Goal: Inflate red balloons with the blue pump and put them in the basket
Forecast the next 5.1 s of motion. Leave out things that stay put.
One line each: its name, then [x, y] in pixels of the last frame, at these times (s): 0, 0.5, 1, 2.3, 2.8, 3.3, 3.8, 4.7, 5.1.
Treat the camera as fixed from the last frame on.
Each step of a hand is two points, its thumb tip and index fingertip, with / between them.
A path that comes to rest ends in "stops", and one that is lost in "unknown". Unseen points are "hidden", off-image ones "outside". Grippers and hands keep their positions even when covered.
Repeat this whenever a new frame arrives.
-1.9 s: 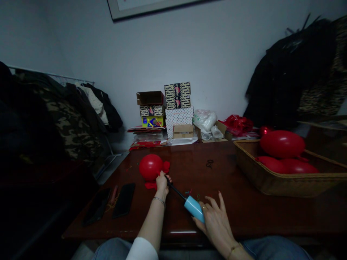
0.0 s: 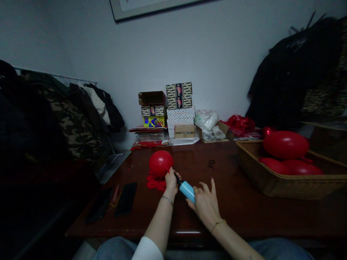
inflated red balloon: [161, 163] [152, 164] [152, 165] [153, 163] [159, 167] [146, 163] [152, 163] [149, 160] [158, 156]
blue hand pump: [188, 191] [194, 200] [194, 201] [194, 201] [188, 193] [195, 201] [193, 198] [197, 200] [191, 192]
left hand: [172, 166]/[174, 171] [164, 165]/[166, 170] [165, 165]/[167, 170] [164, 165]/[166, 170] [170, 169]/[172, 174] [161, 163]/[163, 168] [166, 165]/[169, 170] [163, 161]/[165, 165] [168, 160]/[170, 165]
right hand: [189, 196]/[193, 189] [195, 207]/[198, 195] [194, 206]/[197, 196] [195, 207]/[199, 195] [188, 199]/[193, 189] [196, 208]/[199, 195] [194, 203]/[197, 194] [198, 206]/[202, 196] [191, 197]/[196, 190]

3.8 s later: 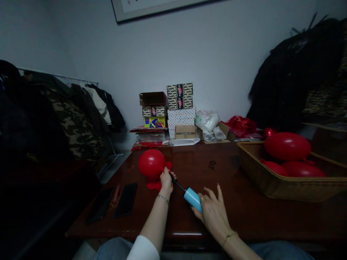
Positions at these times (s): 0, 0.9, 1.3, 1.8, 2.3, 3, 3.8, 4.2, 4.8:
inflated red balloon: [152, 163] [149, 160] [158, 156] [159, 159] [153, 160] [155, 166] [153, 163] [160, 165] [149, 163]
blue hand pump: [194, 199] [197, 201] [191, 193] [189, 190] [198, 202] [189, 194] [194, 198] [188, 192] [199, 204]
right hand: [194, 204]/[197, 196] [198, 208]/[202, 197] [191, 198]/[196, 191] [189, 196]/[195, 189] [200, 209]/[203, 200] [189, 199]/[193, 192] [194, 204]/[198, 196] [187, 196]/[192, 191] [201, 211]/[203, 202]

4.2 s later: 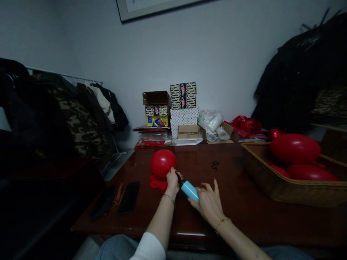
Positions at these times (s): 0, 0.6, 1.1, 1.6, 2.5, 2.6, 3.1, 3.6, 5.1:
inflated red balloon: [163, 164] [153, 161] [163, 157] [156, 159] [161, 162] [161, 165] [154, 158] [161, 159] [161, 159]
blue hand pump: [191, 192] [203, 204] [194, 193] [197, 199] [192, 191] [191, 192] [204, 204] [198, 196] [192, 191]
left hand: [174, 165]/[176, 170] [167, 160]/[168, 166] [174, 164]/[176, 169] [169, 163]/[171, 168] [175, 167]/[177, 171] [174, 167]/[176, 171] [169, 161]/[170, 166] [175, 165]/[177, 170] [175, 165]/[177, 170]
right hand: [191, 196]/[195, 191] [205, 212]/[207, 202] [194, 197]/[198, 192] [197, 206]/[201, 197] [192, 195]/[196, 192] [191, 196]/[195, 192] [205, 211]/[208, 201] [197, 201]/[201, 194] [192, 196]/[196, 191]

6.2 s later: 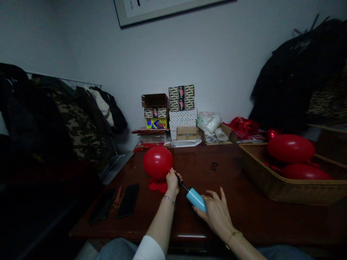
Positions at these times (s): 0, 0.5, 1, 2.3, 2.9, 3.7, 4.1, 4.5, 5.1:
blue hand pump: [196, 200] [195, 200] [205, 211] [205, 210] [192, 193] [206, 210] [195, 198] [196, 200] [206, 212]
right hand: [196, 205]/[200, 199] [194, 205]/[198, 199] [208, 219]/[209, 209] [208, 219]/[209, 209] [192, 198]/[196, 193] [208, 219]/[210, 208] [195, 202]/[198, 195] [196, 207]/[200, 198] [209, 220]/[211, 209]

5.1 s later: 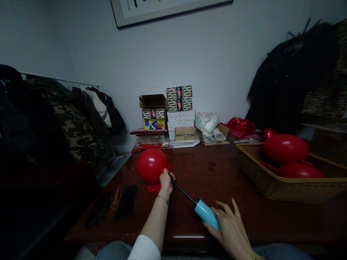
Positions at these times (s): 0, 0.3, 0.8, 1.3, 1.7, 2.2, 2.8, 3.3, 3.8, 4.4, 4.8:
blue hand pump: [204, 212] [196, 203] [190, 199] [203, 211] [193, 199] [193, 200] [202, 205] [190, 195] [192, 199] [192, 200] [195, 203]
left hand: [166, 165]/[168, 171] [168, 168]/[170, 174] [170, 170]/[172, 175] [168, 167]/[169, 172] [171, 169]/[173, 175] [170, 168]/[172, 174] [167, 165]/[169, 170] [171, 169]/[173, 173] [172, 169]/[174, 175] [171, 170]/[173, 175] [168, 170]/[171, 175]
right hand: [207, 220]/[208, 209] [196, 208]/[198, 200] [191, 206]/[194, 197] [206, 220]/[208, 210] [192, 204]/[196, 197] [194, 207]/[197, 199] [204, 213]/[207, 203] [190, 201]/[195, 193] [191, 203]/[196, 195] [192, 206]/[196, 196] [194, 208]/[198, 199]

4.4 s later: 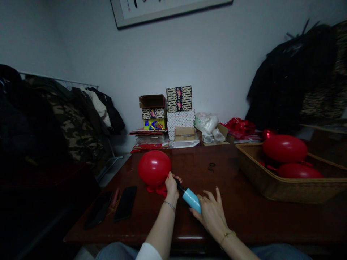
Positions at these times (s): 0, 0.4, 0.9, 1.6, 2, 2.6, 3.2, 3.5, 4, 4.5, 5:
inflated red balloon: [154, 168] [152, 169] [150, 170] [164, 168] [162, 168] [179, 167] [196, 180] [185, 188] [182, 184] [176, 193] [174, 194]
blue hand pump: [192, 201] [195, 204] [219, 209] [239, 193] [240, 194] [241, 197] stops
left hand: [171, 171]/[174, 176] [169, 171]/[172, 175] [164, 168]/[168, 173] [175, 171]/[176, 179] [175, 173]/[176, 181] [184, 178]/[182, 188] [178, 180]/[175, 181] [178, 184]/[187, 175] [173, 180]/[175, 173] [174, 187]/[180, 177] [168, 186]/[170, 176]
right hand: [192, 207]/[197, 197] [195, 209]/[198, 199] [220, 214]/[221, 205] [236, 196]/[243, 196] [236, 195]/[244, 190] [189, 191]/[188, 169] [185, 191]/[184, 169] [182, 195]/[187, 165] [183, 193]/[183, 173] [178, 202]/[179, 173] [173, 206]/[179, 177]

